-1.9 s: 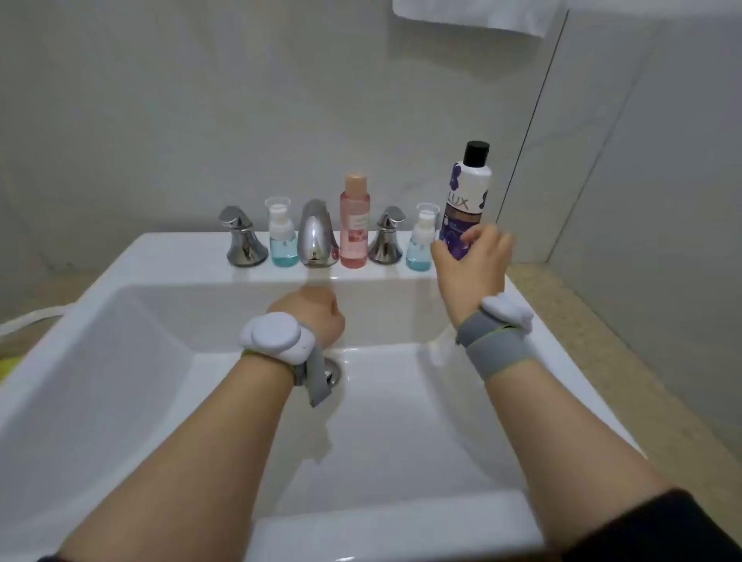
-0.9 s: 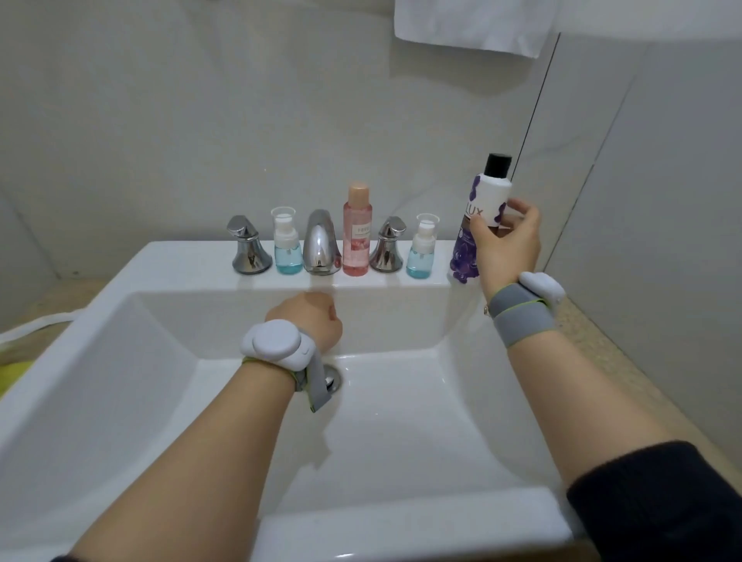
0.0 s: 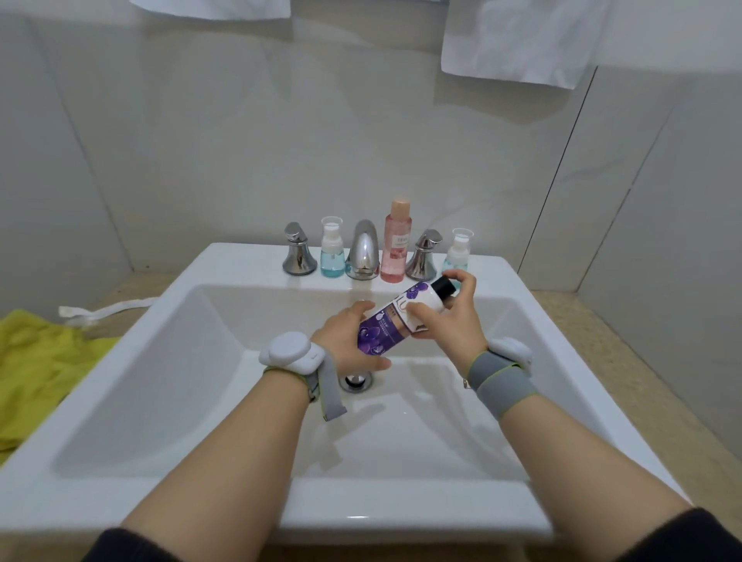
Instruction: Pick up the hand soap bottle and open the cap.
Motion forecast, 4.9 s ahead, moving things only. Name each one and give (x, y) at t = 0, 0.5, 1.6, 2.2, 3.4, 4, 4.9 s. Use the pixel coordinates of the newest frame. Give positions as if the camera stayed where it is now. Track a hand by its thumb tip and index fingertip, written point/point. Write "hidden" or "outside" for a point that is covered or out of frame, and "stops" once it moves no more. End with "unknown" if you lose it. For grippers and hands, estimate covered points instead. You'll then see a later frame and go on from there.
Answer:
white and purple LUX soap bottle: (399, 319) (374, 324) (370, 332) (370, 329) (369, 327) (368, 327) (374, 319)
black bottle cap: (443, 287) (413, 303) (408, 312) (411, 308) (411, 308) (413, 307) (445, 294)
left hand: (393, 365)/(373, 304) (376, 350)/(369, 314) (371, 357)/(370, 338) (372, 351)/(373, 325) (372, 351)/(373, 322) (372, 353)/(372, 323) (379, 344)/(369, 320)
right hand: (410, 306)/(439, 276) (414, 281)/(407, 301) (409, 314)/(395, 306) (399, 304)/(401, 306) (400, 309)/(403, 300) (397, 310)/(402, 295) (437, 296)/(452, 285)

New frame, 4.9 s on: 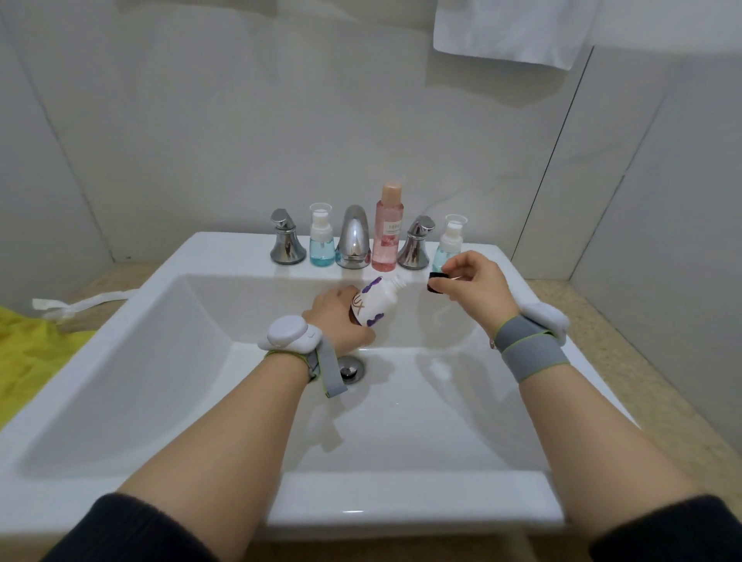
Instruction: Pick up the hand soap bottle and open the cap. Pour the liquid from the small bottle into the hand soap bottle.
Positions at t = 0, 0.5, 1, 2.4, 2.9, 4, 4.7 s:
white and purple LUX soap bottle: (365, 308) (375, 315) (378, 326) (393, 342) stops
black bottle cap: (438, 282) (476, 267) stops
small clear blue bottle: (444, 256) (444, 256) (444, 256) (444, 256) (448, 256) (368, 341) (359, 357)
white pump top with clear cover: (453, 233) (453, 233) (453, 233) (453, 233) (451, 231) (367, 303) (338, 337)
left hand: (371, 333)/(361, 310) (397, 336)/(381, 307) (403, 344)/(386, 314) (357, 337)/(374, 298) (348, 314)/(369, 292) (309, 294)/(324, 286) (345, 325)/(345, 311)
right hand: (430, 284)/(445, 272) (471, 270)/(477, 254) (465, 266)/(478, 246) (442, 254)/(470, 236) (435, 253)/(452, 251) (355, 338)/(365, 318) (344, 368)/(351, 355)

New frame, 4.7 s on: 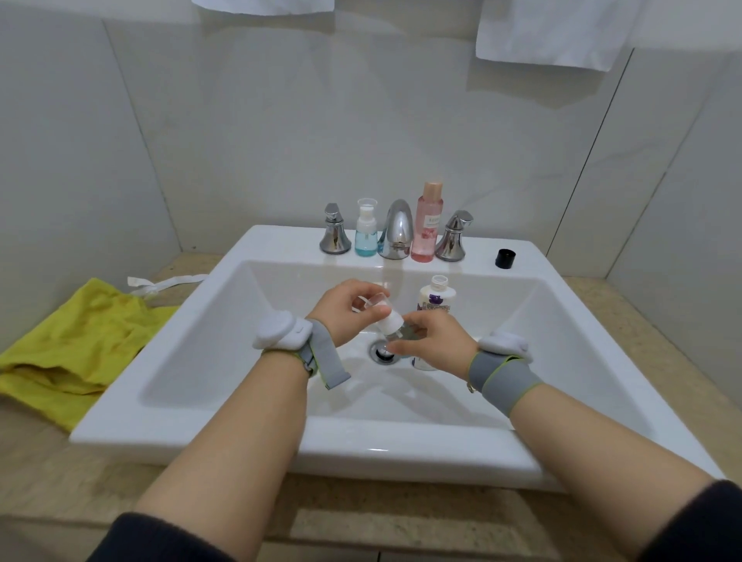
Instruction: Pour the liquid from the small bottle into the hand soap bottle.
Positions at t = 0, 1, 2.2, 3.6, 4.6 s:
small clear blue bottle: (402, 334) (402, 329) (402, 326) (400, 323) (443, 290)
white pump top with clear cover: (384, 315) (389, 305) (388, 301) (387, 292) hidden
left hand: (389, 306)/(389, 294) (397, 294)/(393, 267) (404, 293)/(395, 278) (406, 284)/(389, 273) (381, 285)/(407, 286)
right hand: (386, 345)/(392, 335) (385, 338)/(388, 326) (385, 335)/(387, 320) (384, 338)/(389, 317) (428, 298)/(447, 277)

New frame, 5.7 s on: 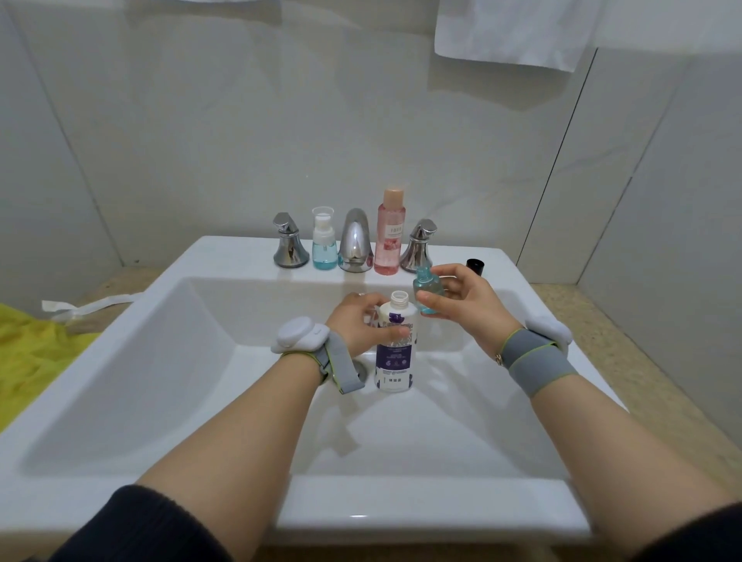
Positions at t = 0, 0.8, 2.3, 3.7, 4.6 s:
white pump top with clear cover: hidden (338, 312) (276, 260) stops
left hand: (407, 328)/(397, 303) (343, 304)/(344, 272) (320, 310)/(324, 300) (408, 325)/(403, 298) (407, 326)/(402, 301)

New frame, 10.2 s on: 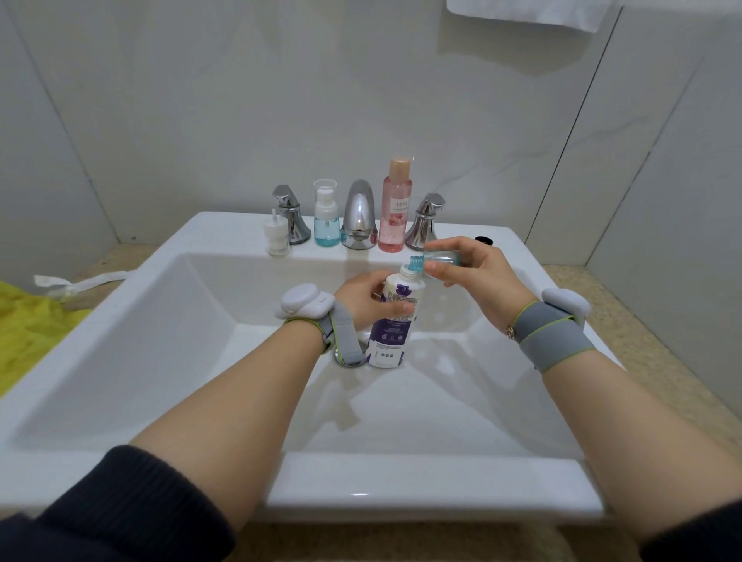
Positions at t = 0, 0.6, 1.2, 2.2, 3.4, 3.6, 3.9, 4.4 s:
right hand: (424, 267)/(423, 248) (424, 268)/(425, 246) (423, 260)/(427, 252) (438, 233)/(452, 259) (433, 224)/(443, 259) (434, 235)/(441, 260) (434, 241)/(446, 254) (431, 237)/(455, 252)

